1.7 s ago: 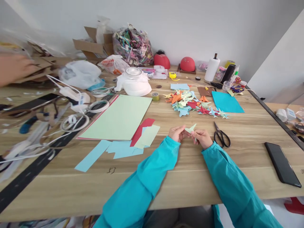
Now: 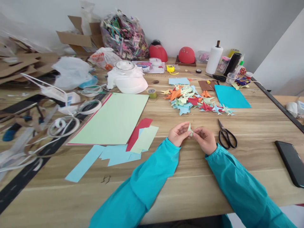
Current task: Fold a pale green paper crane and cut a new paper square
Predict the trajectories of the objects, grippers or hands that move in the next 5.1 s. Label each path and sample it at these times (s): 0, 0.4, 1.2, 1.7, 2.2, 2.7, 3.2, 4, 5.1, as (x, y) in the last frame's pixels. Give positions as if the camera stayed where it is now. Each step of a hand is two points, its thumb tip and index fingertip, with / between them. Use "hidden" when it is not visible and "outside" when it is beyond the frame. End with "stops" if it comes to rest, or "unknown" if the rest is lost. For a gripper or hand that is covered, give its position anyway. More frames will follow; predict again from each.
left hand: (192, 132)/(189, 123) (194, 134)/(190, 130) (193, 135)/(190, 134) (193, 135)/(190, 133) (193, 133)/(191, 131) (196, 135)/(193, 133) (195, 135)/(193, 132) (194, 134)/(193, 131) (192, 133)/(191, 130)

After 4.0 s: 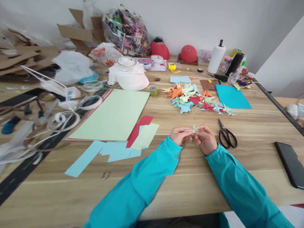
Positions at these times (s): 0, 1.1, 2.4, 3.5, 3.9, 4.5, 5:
left hand: (195, 132)/(194, 130) (193, 131)/(192, 129) (188, 129)/(191, 128) (193, 131)/(192, 128) (194, 132)/(192, 129) (195, 134)/(195, 130) (191, 126)/(193, 126)

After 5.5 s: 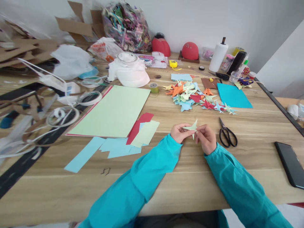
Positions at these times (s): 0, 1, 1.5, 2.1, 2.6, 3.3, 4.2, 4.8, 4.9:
left hand: (195, 132)/(193, 127) (194, 128)/(193, 124) (195, 128)/(191, 124) (195, 129)/(191, 123) (194, 127)/(192, 123) (195, 127)/(193, 134) (196, 127)/(193, 135) (193, 124)/(193, 132) (195, 127)/(193, 132)

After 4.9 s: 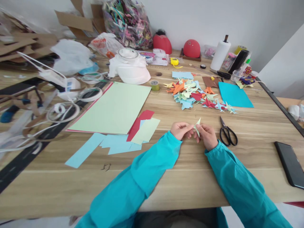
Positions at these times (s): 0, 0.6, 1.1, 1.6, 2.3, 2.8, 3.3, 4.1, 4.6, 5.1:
left hand: (195, 125)/(193, 130) (196, 125)/(194, 127) (195, 124)/(193, 126) (192, 122)/(192, 124) (194, 123)/(192, 127) (197, 126)/(194, 129) (198, 128)/(194, 130) (193, 125)/(193, 126) (195, 125)/(192, 128) (199, 130)/(195, 130)

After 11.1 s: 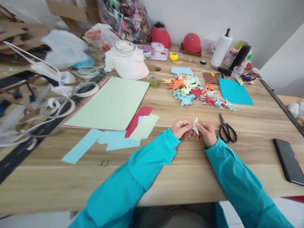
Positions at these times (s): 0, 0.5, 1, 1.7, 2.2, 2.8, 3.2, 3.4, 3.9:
pale green paper crane: (195, 126) (196, 126) (197, 126) (197, 125) (201, 123) (196, 127) (197, 126) stops
left hand: (197, 126)/(193, 129) (196, 121)/(193, 130) (199, 127)/(192, 131) (195, 122)/(190, 128) (188, 115)/(184, 120) (198, 127)/(192, 129) (196, 126)/(186, 127) (195, 123)/(186, 127) (194, 122)/(190, 123)

